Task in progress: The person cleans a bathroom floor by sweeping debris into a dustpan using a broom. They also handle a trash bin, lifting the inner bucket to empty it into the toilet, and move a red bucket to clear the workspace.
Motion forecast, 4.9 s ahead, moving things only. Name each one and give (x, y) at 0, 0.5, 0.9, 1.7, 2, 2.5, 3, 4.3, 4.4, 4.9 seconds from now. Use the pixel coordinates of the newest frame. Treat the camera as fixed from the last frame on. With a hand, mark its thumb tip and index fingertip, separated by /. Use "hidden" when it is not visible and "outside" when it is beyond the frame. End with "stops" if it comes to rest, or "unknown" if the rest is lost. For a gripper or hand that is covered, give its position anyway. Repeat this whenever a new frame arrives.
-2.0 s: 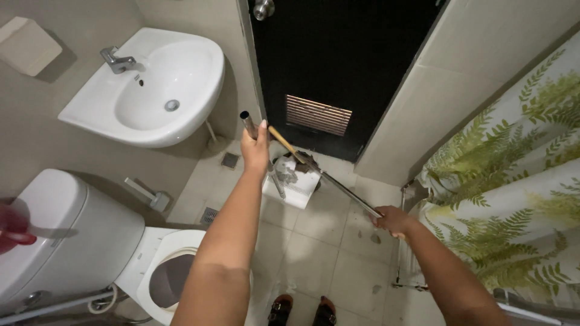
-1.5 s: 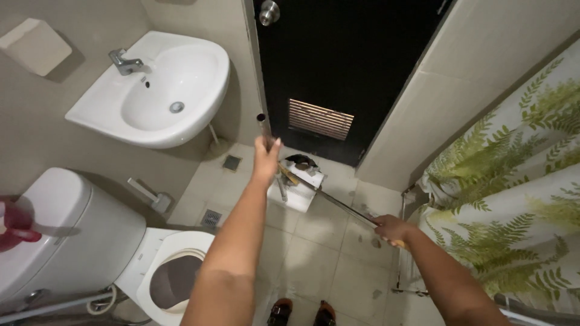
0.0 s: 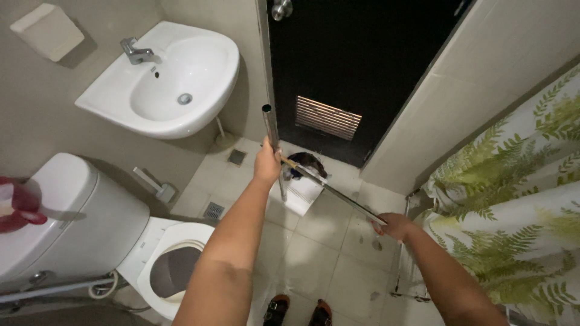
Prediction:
broom with yellow head and metal handle: (335, 193) (333, 191) (333, 187) (329, 193) (328, 189) (340, 178) (337, 187) (345, 184) (346, 181) (363, 186)
left hand: (278, 152)/(272, 138) (282, 156)/(274, 140) (285, 159)/(279, 149) (285, 159)/(280, 149) (285, 160)/(279, 150) (285, 158)/(278, 149) (286, 160)/(278, 146) (286, 163)/(279, 152) (283, 164)/(277, 155) (276, 160)/(268, 151)
right hand: (382, 228)/(379, 216) (382, 226)/(377, 217) (375, 215)/(370, 209) (370, 220)/(365, 213) (372, 217)/(364, 207) (382, 197)/(376, 191) (374, 221)/(369, 207) (381, 206)/(372, 194) (390, 206)/(381, 192) (411, 195)/(399, 187)

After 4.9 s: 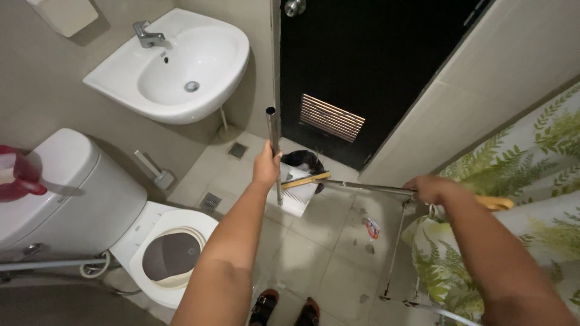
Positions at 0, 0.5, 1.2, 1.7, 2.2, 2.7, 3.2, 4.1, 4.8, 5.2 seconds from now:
broom with yellow head and metal handle: (364, 187) (351, 184) (354, 174) (338, 207) (343, 211) (356, 226) (389, 263) (384, 272) (387, 308) (356, 295)
white long-handled dustpan: (296, 193) (303, 186) (298, 190) (291, 203) (291, 215) (300, 233) (327, 244) (366, 247) (356, 248) (351, 247)
red and white wrapper: (372, 227) (372, 227) (372, 227) (372, 227) (372, 227) (372, 227) (372, 227) (390, 251) (372, 256) (358, 258)
left hand: (281, 153)/(274, 144) (292, 162)/(287, 145) (288, 157)/(282, 141) (280, 162)/(275, 151) (268, 190)/(271, 181) (278, 215)/(283, 208) (307, 226)/(313, 220) (348, 226)/(351, 225) (340, 231)/(343, 231) (340, 229)/(343, 230)
right hand: (412, 199)/(400, 190) (385, 201)/(377, 195) (389, 198)/(386, 188) (382, 241)/(385, 234) (388, 262)/(393, 258) (381, 304)/(382, 297) outside (381, 318)/(384, 324) outside outside

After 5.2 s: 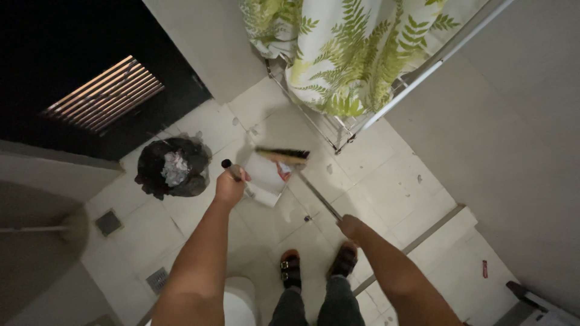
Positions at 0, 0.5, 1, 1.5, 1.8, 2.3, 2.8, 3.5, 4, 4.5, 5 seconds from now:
broom with yellow head and metal handle: (314, 191) (335, 194) (338, 217) (338, 223) (334, 195) (318, 230) (374, 231) (469, 236) (449, 241) (465, 186) (473, 229)
white long-handled dustpan: (265, 179) (273, 192) (288, 206) (284, 215) (287, 221) (278, 222) (296, 218) (398, 214) (418, 209) (418, 196) (415, 195)
red and white wrapper: (283, 170) (282, 189) (296, 200) (290, 211) (293, 216) (288, 218) (302, 215) (399, 217) (414, 211) (413, 197) (409, 197)
left hand: (241, 180)/(243, 180) (242, 199)/(245, 200) (259, 221)/(262, 224) (261, 226)/(261, 226) (258, 232)/(257, 232) (252, 230)/(253, 230) (276, 210)/(279, 217) (373, 212)/(377, 212) (397, 200)/(402, 198) (393, 192)/(399, 191) (390, 197)/(394, 196)
right hand: (334, 218)/(341, 225) (393, 232)/(398, 228) (368, 253)/(373, 249) (397, 262)/(395, 256) (371, 235)/(375, 229) (361, 264)/(361, 261) (414, 298)/(417, 292) (468, 285)/(474, 274) (462, 295)/(459, 280) (487, 248)/(486, 230) (492, 286)/(490, 269)

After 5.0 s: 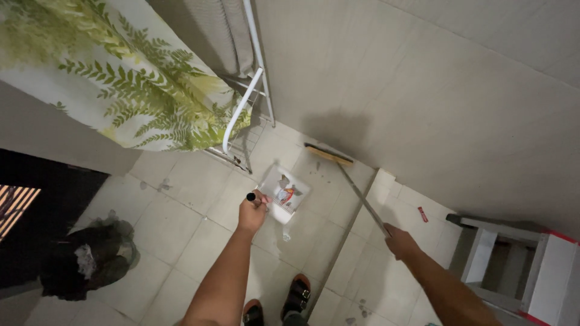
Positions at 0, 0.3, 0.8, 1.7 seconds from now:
broom with yellow head and metal handle: (359, 195) (336, 169) (344, 181) (325, 215)
right hand: (389, 239)/(386, 223) (373, 225)/(370, 208) (360, 211)/(359, 202) (361, 252)/(357, 239)

